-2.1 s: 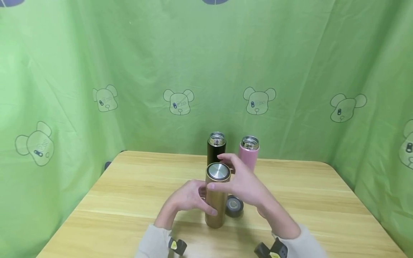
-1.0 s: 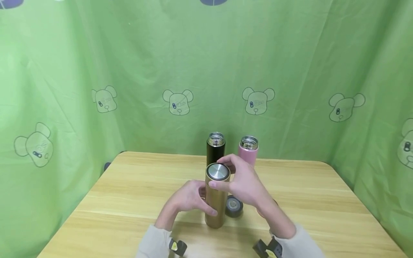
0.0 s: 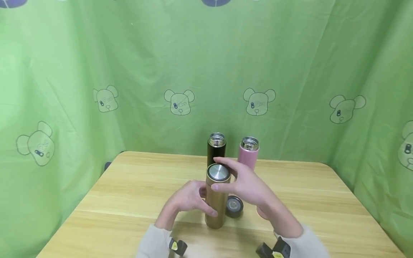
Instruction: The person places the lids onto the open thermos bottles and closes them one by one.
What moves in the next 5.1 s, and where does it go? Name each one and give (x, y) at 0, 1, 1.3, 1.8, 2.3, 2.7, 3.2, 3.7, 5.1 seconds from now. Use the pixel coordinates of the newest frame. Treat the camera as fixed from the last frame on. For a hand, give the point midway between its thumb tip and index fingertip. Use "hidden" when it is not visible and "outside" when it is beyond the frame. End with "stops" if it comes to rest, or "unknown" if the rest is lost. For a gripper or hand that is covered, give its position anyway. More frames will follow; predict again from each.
gold thermos bottle: (216, 206) (217, 206) (217, 206) (217, 205) (217, 205) (217, 206) (218, 206) (218, 206) (167, 175)
gold lid with steel top: (218, 175) (219, 175) (219, 175) (219, 174) (220, 174) (220, 174) (221, 175) (220, 174) (164, 149)
left hand: (227, 204) (228, 205) (228, 204) (230, 200) (230, 202) (231, 203) (231, 204) (231, 204) (179, 172)
right hand: (223, 170) (225, 173) (225, 172) (224, 171) (226, 170) (225, 173) (225, 172) (226, 171) (248, 166)

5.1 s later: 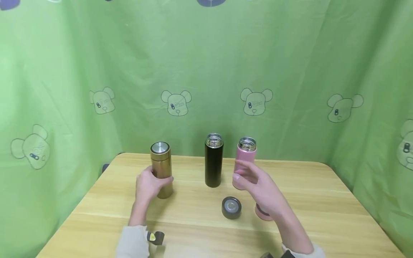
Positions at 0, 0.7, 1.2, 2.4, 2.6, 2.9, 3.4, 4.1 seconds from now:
gold thermos bottle: (163, 177) (141, 173) (134, 171) stops
gold lid with steel top: (160, 150) (135, 147) (126, 145) stops
left hand: (177, 173) (154, 168) (148, 167) (163, 183) (173, 178) (189, 172) (207, 173) (212, 175)
right hand: (245, 167) (253, 169) (256, 173) (246, 176) (242, 176) (237, 179) (233, 196) (237, 205)

